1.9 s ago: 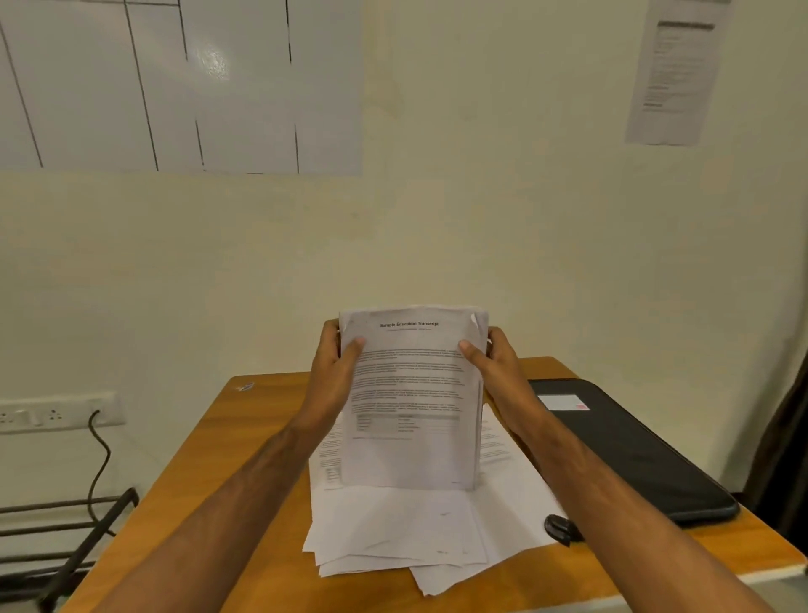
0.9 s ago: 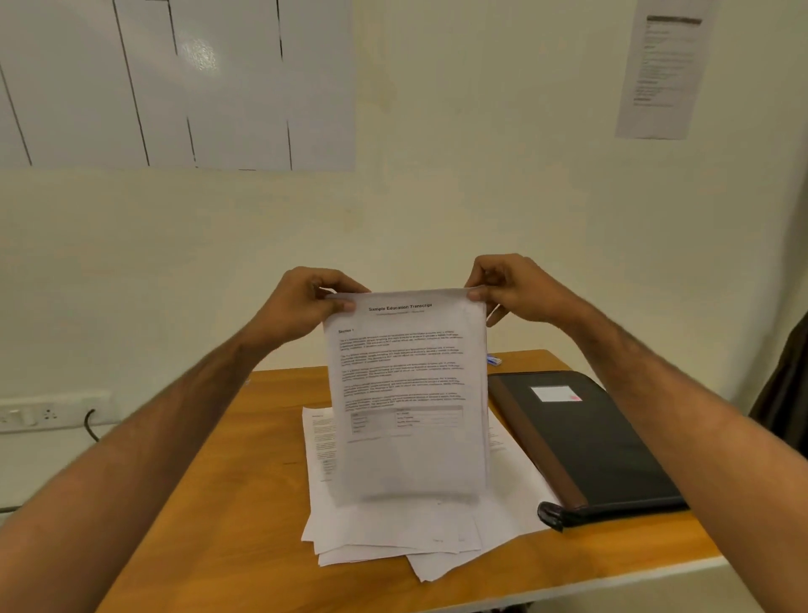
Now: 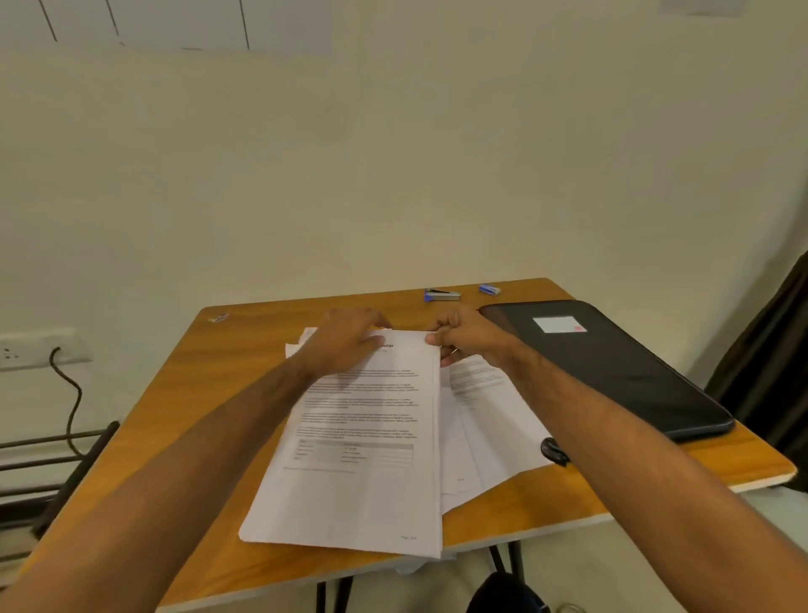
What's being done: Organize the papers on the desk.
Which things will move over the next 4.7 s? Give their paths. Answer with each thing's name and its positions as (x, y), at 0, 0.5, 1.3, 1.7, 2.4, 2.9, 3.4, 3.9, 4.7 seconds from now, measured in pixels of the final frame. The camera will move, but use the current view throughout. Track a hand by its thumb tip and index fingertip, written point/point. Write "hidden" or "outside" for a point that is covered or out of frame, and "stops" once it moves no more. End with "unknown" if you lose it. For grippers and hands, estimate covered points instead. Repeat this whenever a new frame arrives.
thick stack of printed papers: (360, 436) (369, 429) (418, 311) (425, 329) (394, 357) (380, 356) (386, 282) (395, 317) (394, 321)
left hand: (381, 336)/(388, 328) (410, 318)/(408, 329) (313, 251)/(322, 262) (323, 278)/(338, 284) (326, 231)/(328, 234) (382, 215)/(385, 221) (326, 195)/(315, 196) (356, 221)/(339, 229) (335, 228)/(349, 214)
right hand: (428, 340)/(426, 341) (413, 338)/(408, 343) (477, 274)/(478, 277) (480, 287)/(470, 288) (465, 345)/(445, 324) (392, 256)/(394, 252) (443, 222)/(439, 202) (457, 224)/(453, 225) (462, 230)/(453, 218)

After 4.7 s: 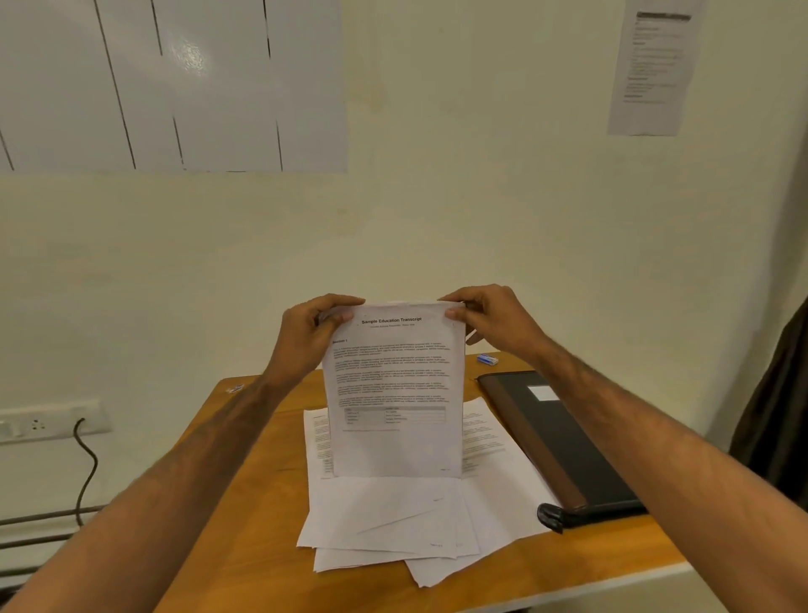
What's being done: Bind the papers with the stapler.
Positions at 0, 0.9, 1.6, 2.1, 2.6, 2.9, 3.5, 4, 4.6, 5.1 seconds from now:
thick stack of printed papers: (395, 389) (349, 486) (339, 480) (337, 467) (333, 461) (324, 458) (318, 458) (329, 467) (352, 471) (333, 465)
small blue and silver stapler: hidden hidden (426, 358) (434, 368) (425, 356) (422, 384) (411, 402) (412, 371) stops
left hand: (347, 312)/(359, 301) (395, 382)/(399, 378) (385, 394)/(380, 403) (384, 391)/(379, 399) (375, 374)/(372, 384) (369, 355)/(361, 367) (374, 338)/(365, 350) (380, 345)/(376, 355) (365, 348)/(365, 360) (381, 348)/(382, 352)
right hand: (452, 311)/(444, 301) (408, 386)/(410, 392) (417, 365)/(422, 373) (436, 372)/(439, 362) (427, 358)/(425, 358) (418, 375)/(415, 384) (399, 405)/(403, 401) (395, 372)/(399, 358) (407, 372)/(405, 363) (409, 373)/(405, 366)

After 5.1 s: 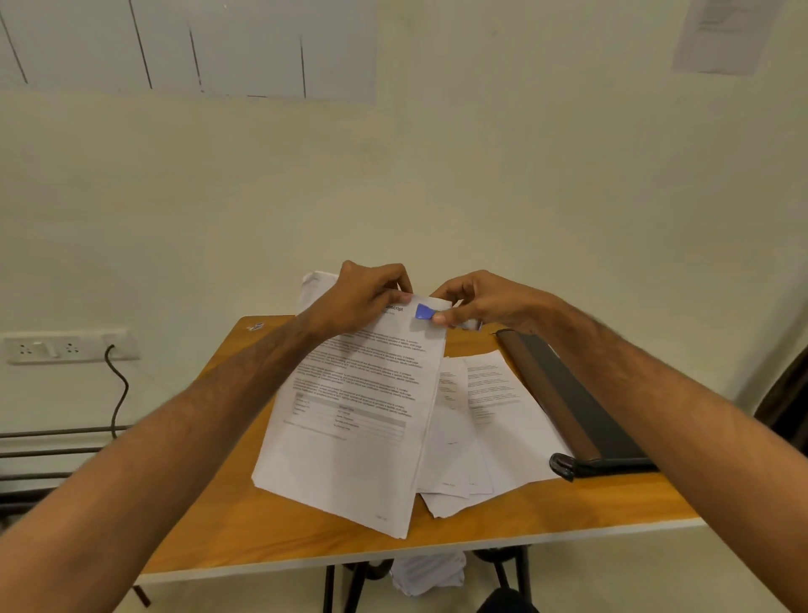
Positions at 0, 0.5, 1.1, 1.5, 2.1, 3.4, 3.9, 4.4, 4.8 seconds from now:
thick stack of printed papers: (355, 399) (360, 398) (358, 402) (357, 397) (347, 395) (264, 371) stops
small blue and silver stapler: (442, 316) (441, 307) (441, 312) (464, 292) (479, 404) (479, 404) (479, 404) (475, 384) (445, 331)
left hand: (406, 291)/(406, 295) (409, 291)/(409, 291) (413, 298)/(412, 299) (402, 292)/(404, 294) (380, 285)/(382, 287) (226, 357)/(216, 346) (348, 368)/(351, 361) (401, 391)/(399, 391) (395, 392)/(397, 390)
right hand: (433, 317)/(428, 311) (430, 301)/(430, 304) (428, 308)/(430, 312) (458, 290)/(453, 289) (416, 318)/(403, 329) (302, 362)/(300, 356) (439, 374)/(445, 365) (473, 394)/(473, 381) (445, 337)/(446, 333)

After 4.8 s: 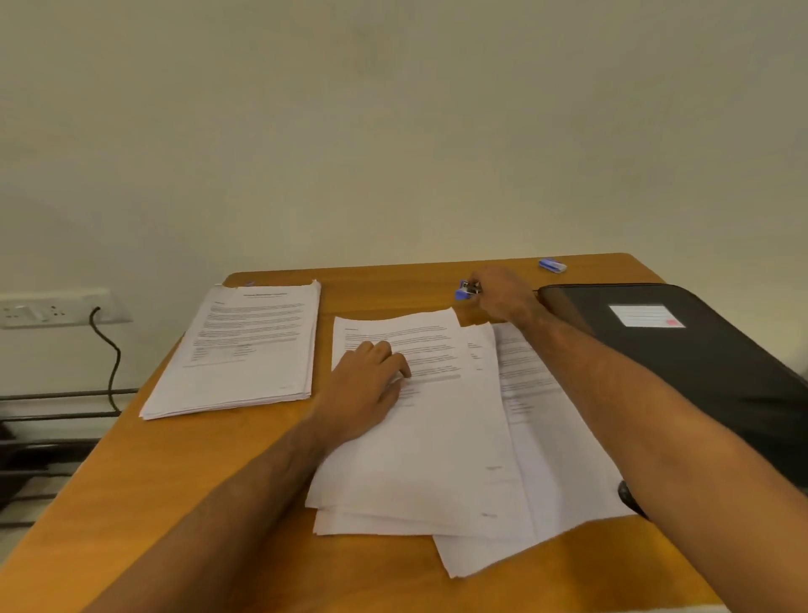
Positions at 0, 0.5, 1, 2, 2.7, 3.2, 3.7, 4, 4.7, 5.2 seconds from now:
bunch of loose printed sheets: (414, 420) (414, 420) (410, 400) (452, 374) (429, 367) (518, 316) (524, 310) (511, 317) (522, 335) (444, 366)
left hand: (402, 376)/(406, 372) (391, 371)/(397, 371) (348, 390)/(330, 365) (313, 375)/(310, 390) (329, 382)/(353, 389) (348, 400)/(326, 367) (313, 385)/(307, 375) (301, 373)/(297, 372) (353, 389)/(318, 368) (317, 376)/(307, 354)
right hand: (471, 298)/(472, 293) (452, 313)/(467, 311) (445, 389)/(474, 355) (518, 371)/(515, 351) (478, 359)/(481, 336) (537, 355)/(542, 326) (539, 355)/(543, 325) (530, 354)/(531, 325) (575, 349)/(574, 340) (500, 351)/(501, 325)

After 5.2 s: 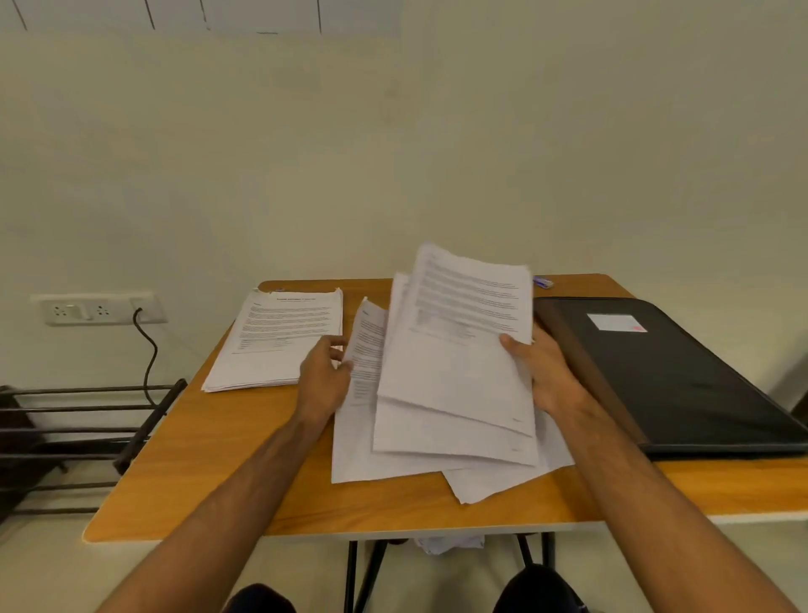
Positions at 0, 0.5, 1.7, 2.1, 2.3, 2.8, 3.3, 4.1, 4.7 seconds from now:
bunch of loose printed sheets: (454, 354) (366, 391) (341, 390) (341, 390) (341, 390) (341, 390) (289, 410) (317, 380) (349, 377)
printed sheet with bold title: hidden (457, 456) (443, 377) (443, 372) (454, 362) (407, 381) (388, 377) (415, 384) (445, 394)
left hand: (352, 359)/(344, 342) (345, 375)/(340, 343) (414, 392)/(413, 375) (412, 386)/(407, 372) (417, 382)/(412, 376) (362, 336)/(367, 320) (288, 355)/(279, 359) (338, 360)/(337, 346) (341, 339)/(346, 340)
right hand: (499, 341)/(500, 323) (396, 360)/(397, 344) (423, 415)/(440, 398) (444, 396)/(440, 382) (458, 373)/(452, 360) (404, 347)/(435, 308) (416, 357)/(418, 340) (446, 355)/(441, 342) (478, 374)/(475, 364)

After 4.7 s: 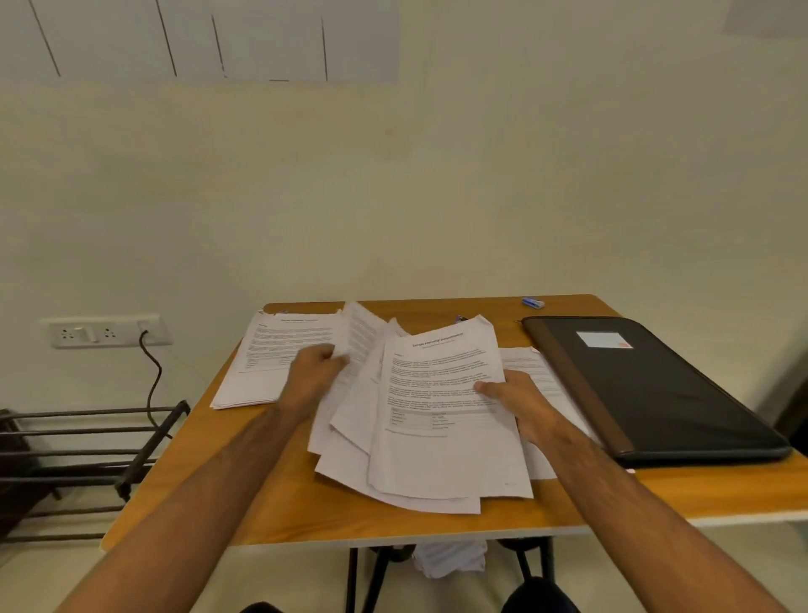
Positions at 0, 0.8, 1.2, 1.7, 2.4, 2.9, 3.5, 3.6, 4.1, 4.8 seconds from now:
bunch of loose printed sheets: (353, 392) (401, 366) (402, 401) (396, 401) (399, 483) (414, 481) (419, 415) (417, 412) (380, 404) (411, 414)
printed sheet with bold title: (444, 408) (537, 309) (546, 299) (468, 360) (414, 400) (435, 367) (529, 345) (532, 342) (579, 354) (582, 356)
left hand: (346, 356)/(351, 357) (351, 351)/(346, 340) (356, 381)/(353, 370) (357, 383)/(354, 371) (361, 377)/(358, 368) (369, 341)/(382, 343) (385, 400)/(358, 370) (379, 399)/(357, 369) (334, 391)/(326, 368) (454, 385)/(444, 372)
right hand: (474, 388)/(472, 378) (571, 311)/(569, 304) (574, 323)/(575, 318) (483, 357)/(481, 348) (459, 371)/(457, 367) (475, 355)/(472, 342) (552, 369)/(550, 357) (552, 366)/(549, 356) (562, 359)/(547, 368) (544, 366)/(514, 367)

